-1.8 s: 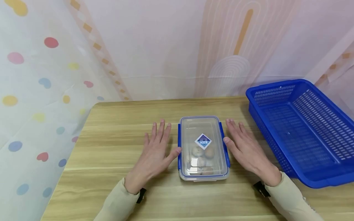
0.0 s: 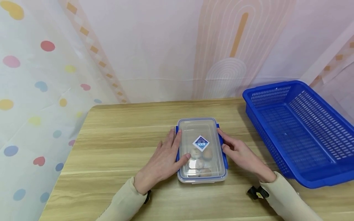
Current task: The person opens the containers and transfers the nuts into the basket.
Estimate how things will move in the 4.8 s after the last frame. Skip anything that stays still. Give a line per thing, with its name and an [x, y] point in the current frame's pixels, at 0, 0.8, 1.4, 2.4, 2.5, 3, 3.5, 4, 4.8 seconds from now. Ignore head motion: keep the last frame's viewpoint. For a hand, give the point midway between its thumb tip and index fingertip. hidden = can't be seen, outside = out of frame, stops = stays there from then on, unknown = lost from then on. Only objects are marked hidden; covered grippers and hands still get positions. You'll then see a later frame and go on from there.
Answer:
right hand: [211, 137] [211, 137] [211, 137] [214, 137] [214, 137] [217, 138] [214, 136] [206, 135] [203, 139]

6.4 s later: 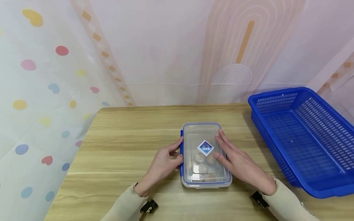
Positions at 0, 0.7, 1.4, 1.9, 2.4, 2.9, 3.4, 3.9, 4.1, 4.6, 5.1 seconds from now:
clear plastic lid with blue seal: [206, 153] [206, 153] [206, 153] [206, 153] [206, 153] [206, 153] [206, 152] [205, 150] [206, 149] [206, 147] [205, 139]
right hand: [206, 144] [207, 144] [207, 144] [207, 143] [212, 142] [214, 146] [213, 146] [214, 144] [215, 145] [217, 146] [220, 141]

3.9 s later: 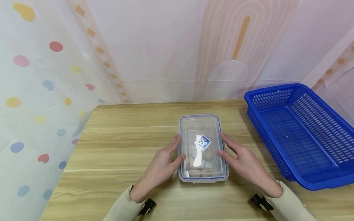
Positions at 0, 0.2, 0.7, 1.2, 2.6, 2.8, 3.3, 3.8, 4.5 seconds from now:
clear plastic lid with blue seal: [202, 147] [203, 146] [203, 144] [202, 135] [207, 131] [208, 136] [204, 139] [199, 137] [187, 140]
left hand: [174, 144] [173, 143] [172, 143] [170, 139] [171, 138] [171, 139] [168, 139] [163, 137] [152, 139]
right hand: [211, 141] [211, 142] [214, 143] [217, 137] [221, 135] [221, 135] [221, 138] [219, 137] [207, 139]

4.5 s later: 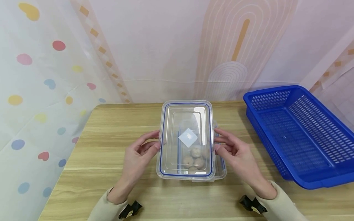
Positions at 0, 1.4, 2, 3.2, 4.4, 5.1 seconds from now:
clear plastic lid with blue seal: [187, 139] [153, 146] [140, 149] [132, 157] [136, 156] [136, 156]
left hand: [152, 138] [122, 146] [109, 147] [104, 156] [108, 151] [121, 146]
right hand: [207, 138] [169, 148] [153, 151] [143, 157] [141, 164] [152, 166]

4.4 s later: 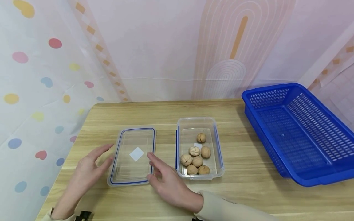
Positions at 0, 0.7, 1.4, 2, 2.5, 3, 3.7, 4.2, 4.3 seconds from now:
left hand: [106, 150] [119, 145] [140, 145] [163, 147] [173, 149] [176, 151] unknown
right hand: [140, 162] [150, 165] [173, 157] [189, 146] [187, 149] stops

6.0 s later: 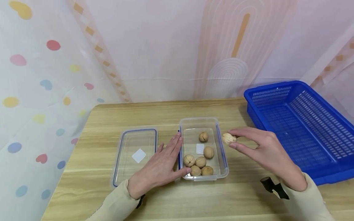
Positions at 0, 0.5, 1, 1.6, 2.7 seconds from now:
pale walnut: [228, 139] [256, 132] [290, 123] [296, 109] [276, 110]
right hand: [221, 139] [247, 133] [282, 119] [287, 106] [266, 108]

